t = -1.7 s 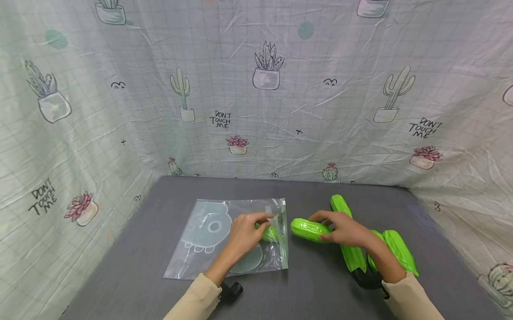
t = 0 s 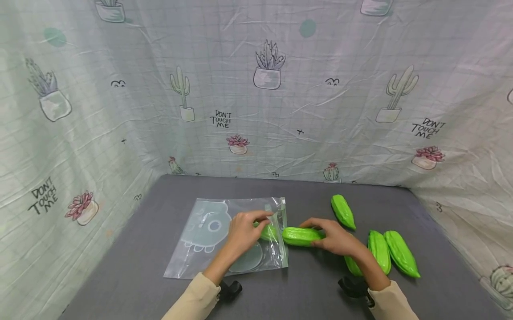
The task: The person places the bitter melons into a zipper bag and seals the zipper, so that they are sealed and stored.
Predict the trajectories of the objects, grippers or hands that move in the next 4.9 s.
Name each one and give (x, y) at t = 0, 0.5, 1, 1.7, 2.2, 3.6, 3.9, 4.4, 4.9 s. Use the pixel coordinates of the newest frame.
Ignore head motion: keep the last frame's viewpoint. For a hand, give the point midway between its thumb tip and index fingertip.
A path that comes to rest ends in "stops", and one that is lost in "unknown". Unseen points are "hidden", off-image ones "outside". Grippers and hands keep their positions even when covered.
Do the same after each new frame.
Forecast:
green bitter melon: (303, 236) (302, 238) (300, 238) (298, 237) (296, 240) (290, 237) (288, 236) (284, 235) (281, 237)
right hand: (304, 236) (300, 238) (300, 239) (297, 238) (299, 240) (296, 237) (294, 236) (291, 235) (289, 236)

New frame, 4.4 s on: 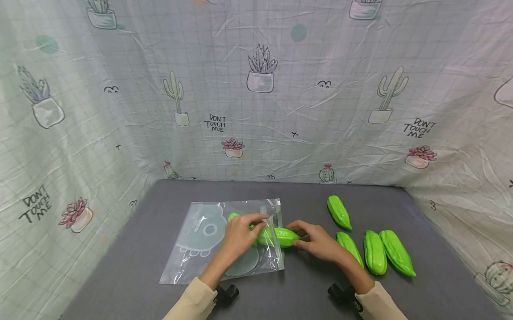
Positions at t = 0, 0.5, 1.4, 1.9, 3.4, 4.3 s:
green bitter melon: (280, 237) (277, 239) (271, 241) (270, 242) (261, 245) (252, 246)
right hand: (287, 237) (286, 238) (285, 243) (285, 243) (283, 245) (279, 246)

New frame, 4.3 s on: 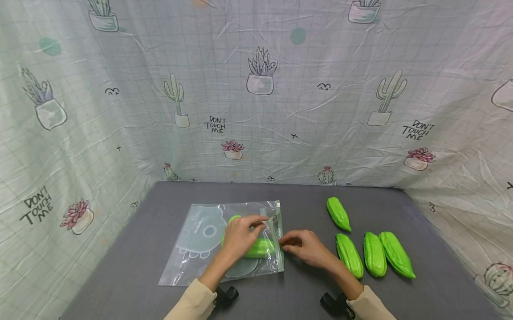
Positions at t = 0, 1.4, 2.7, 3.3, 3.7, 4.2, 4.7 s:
right hand: (278, 247) (290, 238) (330, 215) (343, 203) (339, 206) (336, 210) (335, 210)

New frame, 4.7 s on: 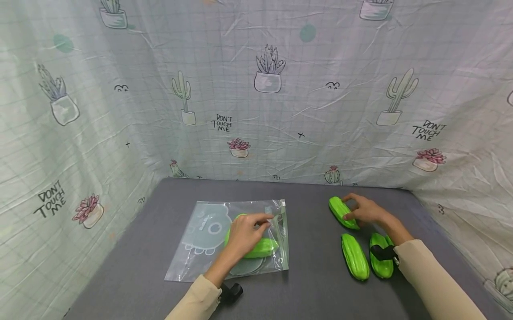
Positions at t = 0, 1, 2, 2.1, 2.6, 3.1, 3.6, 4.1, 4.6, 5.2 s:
green bitter melon: (343, 212) (343, 209) (339, 213) (339, 213) (334, 219) (328, 225) (322, 229) (313, 236) (305, 245) (302, 248)
right hand: (341, 210) (340, 208) (336, 213) (336, 214) (333, 218) (327, 225) (321, 230) (314, 237) (304, 245) (299, 248)

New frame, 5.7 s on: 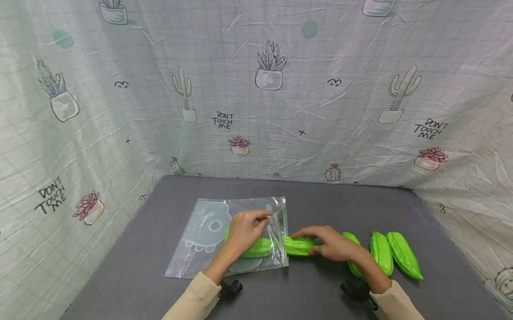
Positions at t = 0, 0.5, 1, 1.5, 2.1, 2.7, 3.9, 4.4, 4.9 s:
green bitter melon: (301, 246) (298, 247) (293, 246) (290, 246) (286, 244) (281, 243) (274, 240) (271, 240) (268, 246)
right hand: (298, 247) (297, 248) (293, 247) (293, 247) (296, 247) (294, 247) (293, 240) stops

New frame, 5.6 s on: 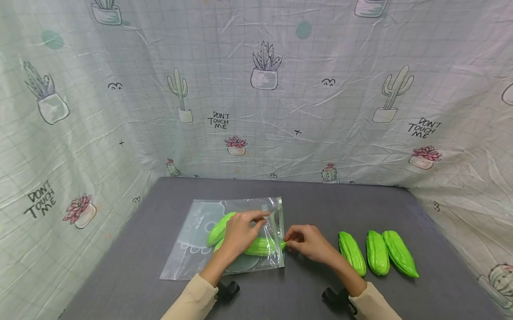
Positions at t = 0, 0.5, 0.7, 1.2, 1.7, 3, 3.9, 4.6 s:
green bitter melon: (261, 246) (258, 247) (254, 248) stops
right hand: (284, 244) (282, 246) (280, 246) (279, 246) (286, 240) (344, 218) (389, 233) (392, 233)

